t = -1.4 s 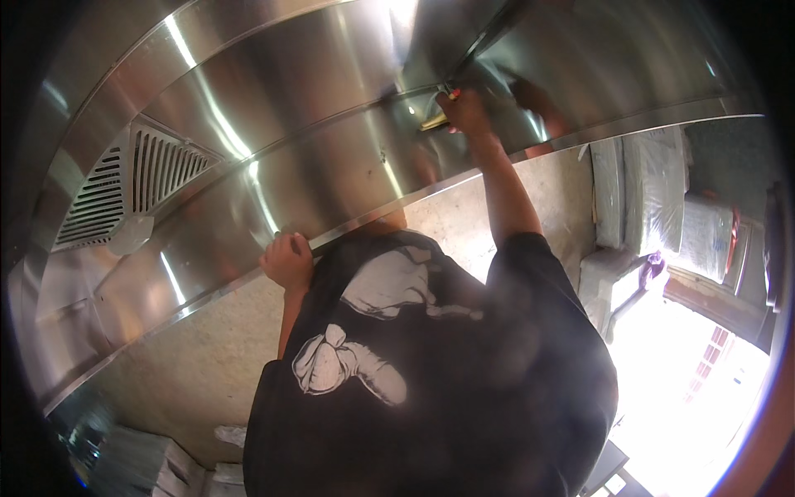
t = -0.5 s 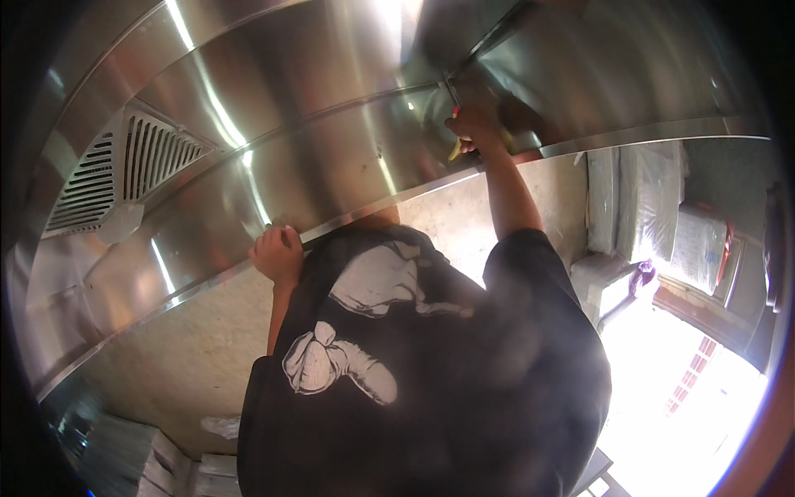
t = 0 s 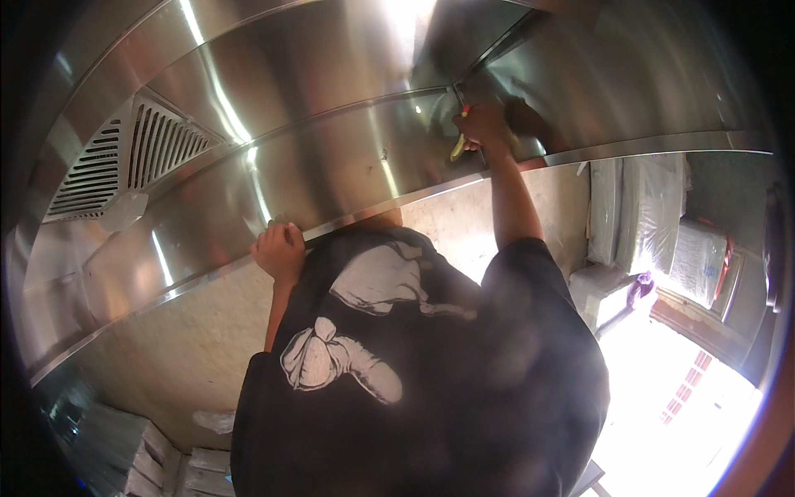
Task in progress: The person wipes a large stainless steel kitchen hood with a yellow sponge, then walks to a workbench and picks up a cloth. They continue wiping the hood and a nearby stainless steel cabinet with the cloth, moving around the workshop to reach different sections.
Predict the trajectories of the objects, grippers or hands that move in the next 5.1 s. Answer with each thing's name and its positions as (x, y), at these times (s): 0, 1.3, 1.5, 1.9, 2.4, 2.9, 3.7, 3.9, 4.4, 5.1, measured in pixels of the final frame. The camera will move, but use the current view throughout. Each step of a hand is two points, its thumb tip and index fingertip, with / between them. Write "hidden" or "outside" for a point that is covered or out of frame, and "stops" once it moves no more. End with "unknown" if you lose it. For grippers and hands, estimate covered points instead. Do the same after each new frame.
yellow-handled paintbrush: (460, 139) (447, 110) (387, 143) (399, 139) (380, 158) (382, 174) (415, 140) (433, 120) (393, 132) (453, 133)
right hand: (455, 120)/(466, 134) (446, 96)/(449, 102) (400, 128)/(400, 133) (402, 124)/(404, 129) (383, 141)/(385, 142) (388, 162)/(387, 165) (418, 128)/(425, 129) (440, 110)/(448, 112) (408, 119)/(409, 125) (466, 126)/(468, 141)

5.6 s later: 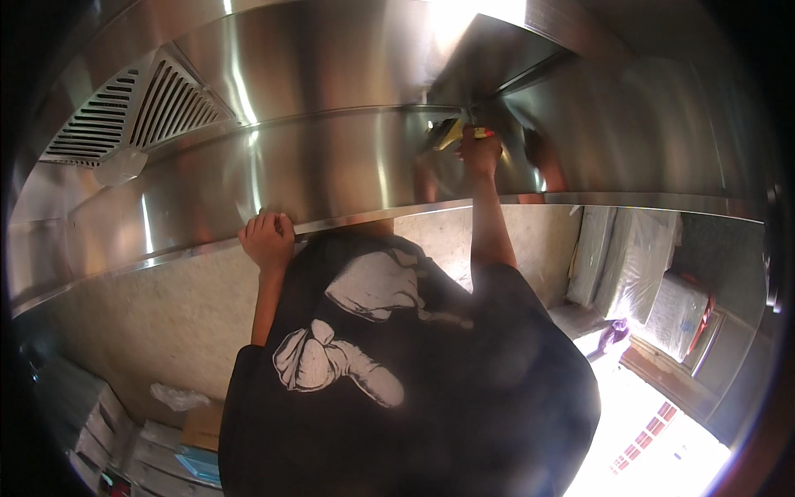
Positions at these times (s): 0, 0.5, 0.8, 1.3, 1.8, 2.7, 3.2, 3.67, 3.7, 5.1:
yellow-handled paintbrush: (453, 133) (450, 126) (454, 119) (466, 136) (463, 150) (471, 129) (456, 133) (464, 137) (461, 137) (450, 140)
right hand: (467, 124)/(463, 137) (451, 116)/(464, 121) (452, 113)/(465, 117) (474, 123)/(473, 138) (479, 147)/(472, 161) (487, 127)/(476, 138) (455, 121)/(469, 127) (461, 119)/(474, 126) (458, 119)/(473, 126) (467, 139)/(458, 152)

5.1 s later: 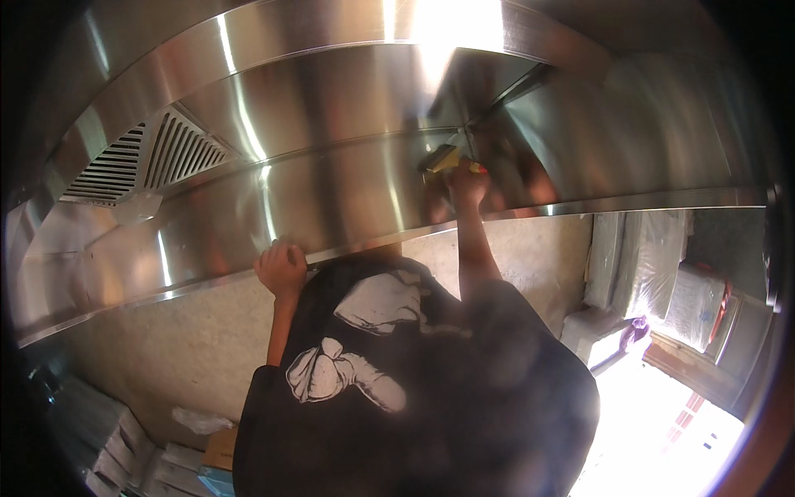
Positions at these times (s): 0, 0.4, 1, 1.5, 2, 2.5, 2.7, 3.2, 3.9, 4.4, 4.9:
yellow-handled paintbrush: (447, 160) (464, 148) (435, 151) (425, 157) (476, 153) (458, 144) (441, 151) (437, 147) (412, 172) (347, 221) (272, 226)
left hand: (291, 247)/(289, 253) (291, 248)/(289, 254) (292, 247)/(289, 253) (294, 247)/(291, 252) (295, 247)/(293, 253) (293, 247)/(292, 253) (294, 246)/(292, 252) (292, 247)/(290, 250) (301, 249)/(296, 256) (273, 259)/(267, 264) (249, 297)/(250, 293)
right hand: (463, 158)/(456, 171) (477, 144)/(473, 147) (434, 146)/(442, 143) (437, 143)/(445, 154) (479, 137)/(491, 145) (451, 129)/(463, 136) (443, 132)/(458, 137) (424, 146)/(433, 149) (406, 179)/(412, 171) (347, 239)/(352, 222) (289, 214)/(285, 208)

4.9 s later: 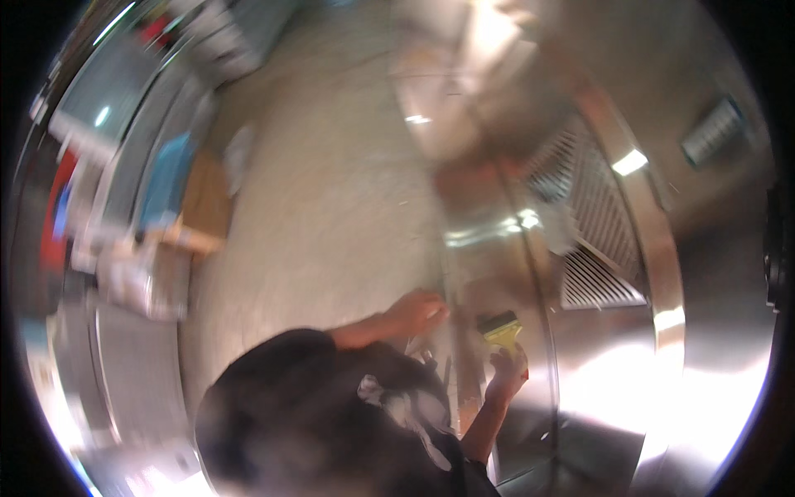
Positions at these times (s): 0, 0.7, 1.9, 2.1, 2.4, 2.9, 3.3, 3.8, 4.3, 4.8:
yellow-handled paintbrush: (502, 333) (496, 301) (367, 44) (395, 20) (460, 27) (543, 37) (610, 61) (610, 58) hidden hidden
left hand: (445, 317)/(443, 314) (349, 272)/(353, 272) (360, 42)/(366, 46) (394, 14)/(404, 22) (442, 4)/(451, 15) (508, 29)/(511, 31) (572, 48)/(571, 54) (576, 53)/(571, 57) (587, 48)/(581, 51) (539, 23)/(530, 22)
right hand: (516, 353)/(516, 344) (514, 306)/(512, 305) (378, 35)/(378, 39) (408, 16)/(405, 19) (463, 28)/(463, 31) (549, 43)/(545, 44) (611, 65)/(611, 68) (614, 58)/(612, 62) (604, 75)/(603, 83) (548, 17)/(536, 21)

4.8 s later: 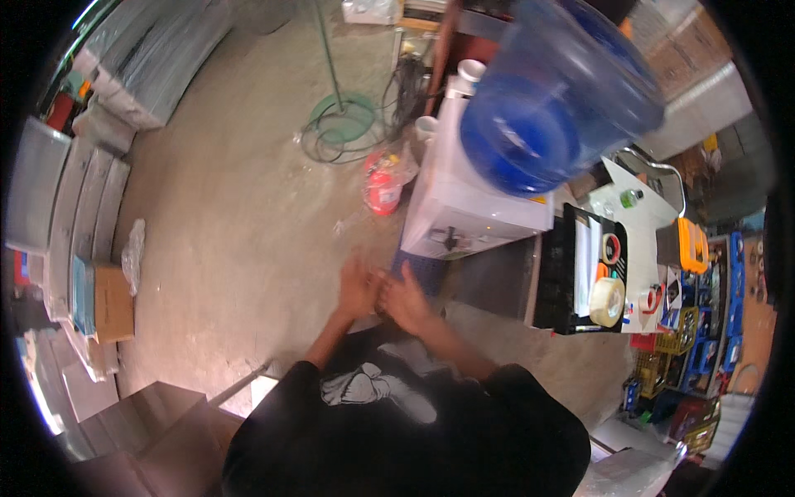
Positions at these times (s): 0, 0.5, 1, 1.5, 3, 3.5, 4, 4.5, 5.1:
plastic-wrapped box: hidden hidden (349, 487) (349, 487) (349, 487) (349, 487) (349, 487) (317, 471) outside
left hand: (378, 273)/(368, 253) (292, 268)/(291, 270) (272, 332)/(279, 338) (297, 374)/(304, 380) (457, 468)/(457, 461) outside outside outside outside
right hand: (408, 263)/(372, 267) (325, 219)/(326, 231) (303, 263)/(310, 262) (312, 301)/(318, 299) outside outside outside (327, 477)/(335, 461) outside/(353, 496)

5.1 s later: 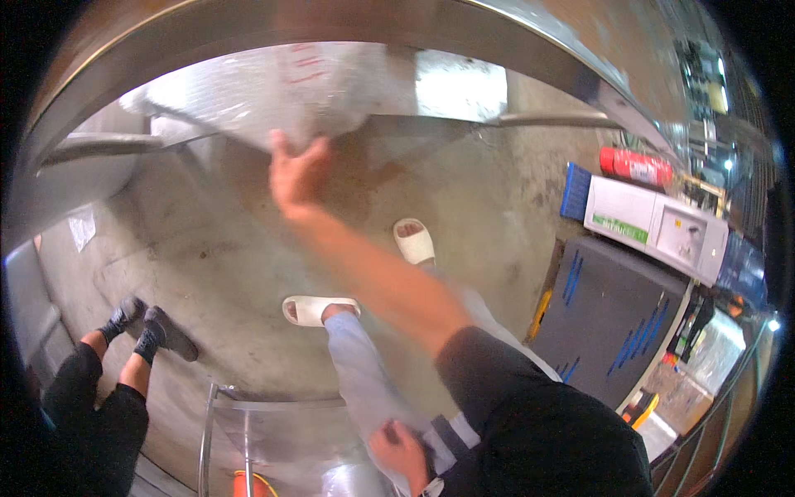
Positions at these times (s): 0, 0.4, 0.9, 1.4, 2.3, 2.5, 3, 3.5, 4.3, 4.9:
plastic-wrapped box: (267, 94) (243, 82) (272, 110) (272, 110) hidden hidden hidden hidden hidden hidden
left hand: (397, 424)/(389, 424) (410, 411)/(397, 409) (386, 364)/(374, 355) (507, 255)/(488, 249) (662, 158)/(649, 150) (677, 122)/(666, 114) (639, 28)/(630, 27) outside (682, 54)/(678, 54) (695, 88)/(692, 87)
right hand: (277, 135)/(313, 139) (179, 166)/(205, 140) (483, 273)/(471, 274) (495, 367)/(483, 371) (620, 264)/(610, 266) (644, 232)/(636, 232) (640, 122)/(635, 127) (680, 74)/(675, 75) (664, 86)/(661, 84) (667, 99)/(663, 96)

